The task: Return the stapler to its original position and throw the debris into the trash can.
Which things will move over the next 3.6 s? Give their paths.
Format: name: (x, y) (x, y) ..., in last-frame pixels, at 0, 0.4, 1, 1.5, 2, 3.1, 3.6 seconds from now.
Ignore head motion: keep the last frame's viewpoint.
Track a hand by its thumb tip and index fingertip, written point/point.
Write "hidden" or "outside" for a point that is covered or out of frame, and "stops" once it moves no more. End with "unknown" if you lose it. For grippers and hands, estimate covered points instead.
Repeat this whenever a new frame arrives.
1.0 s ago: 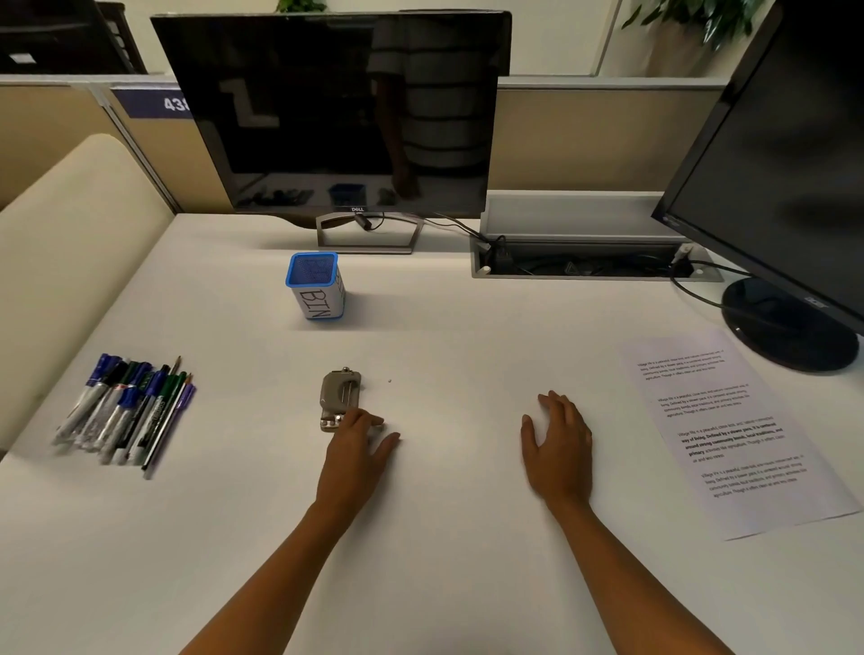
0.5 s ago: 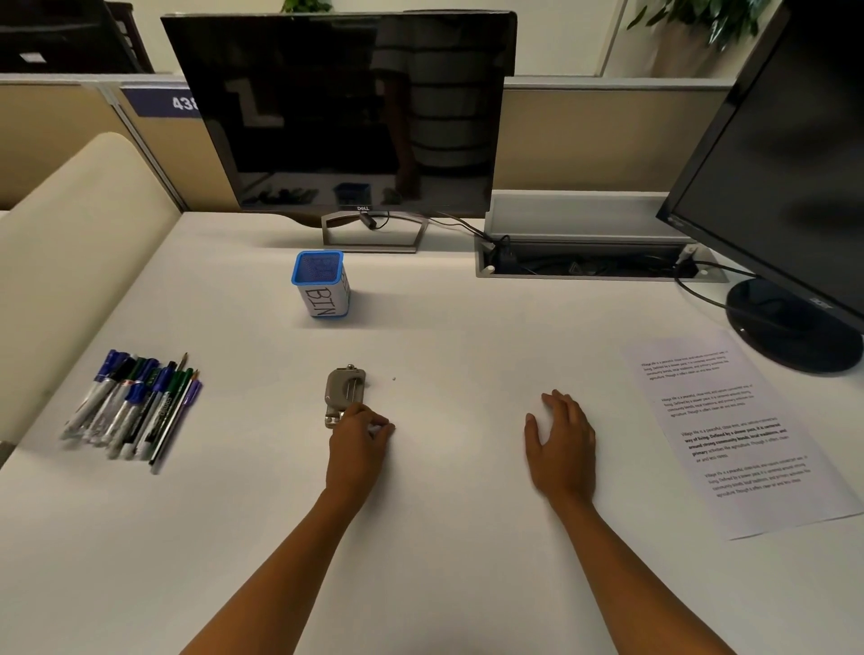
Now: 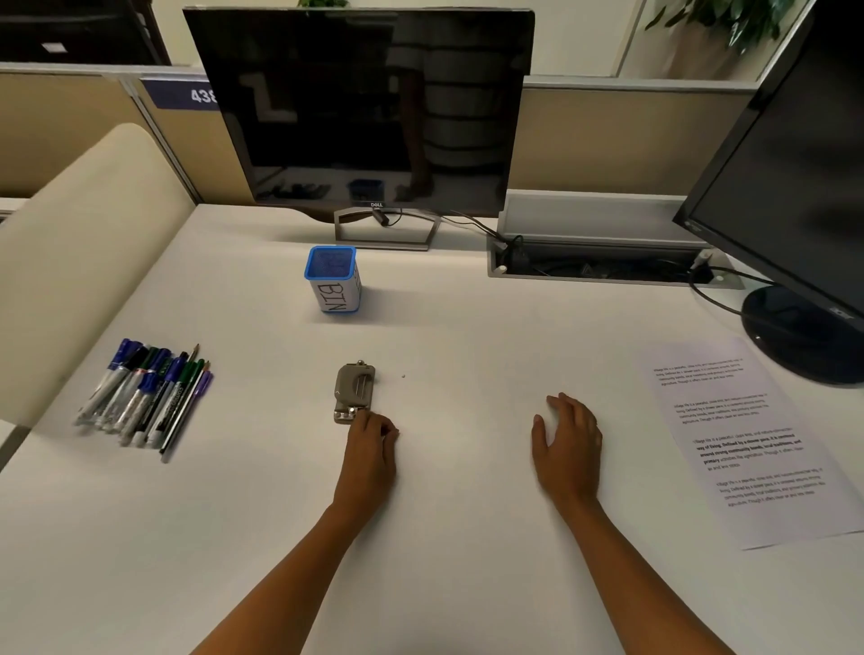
left hand: (389, 431)/(391, 435) (380, 428)/(383, 429) (378, 429)/(382, 430) (371, 406)/(376, 402) (315, 264)/(313, 253) (321, 353)/(324, 338) (321, 353)/(324, 338)
right hand: (541, 420)/(551, 400) (436, 405)/(436, 391) (403, 373)/(407, 370) (433, 359)/(428, 360) (424, 359)/(423, 361) (382, 272)/(369, 275) (347, 250)/(341, 244)

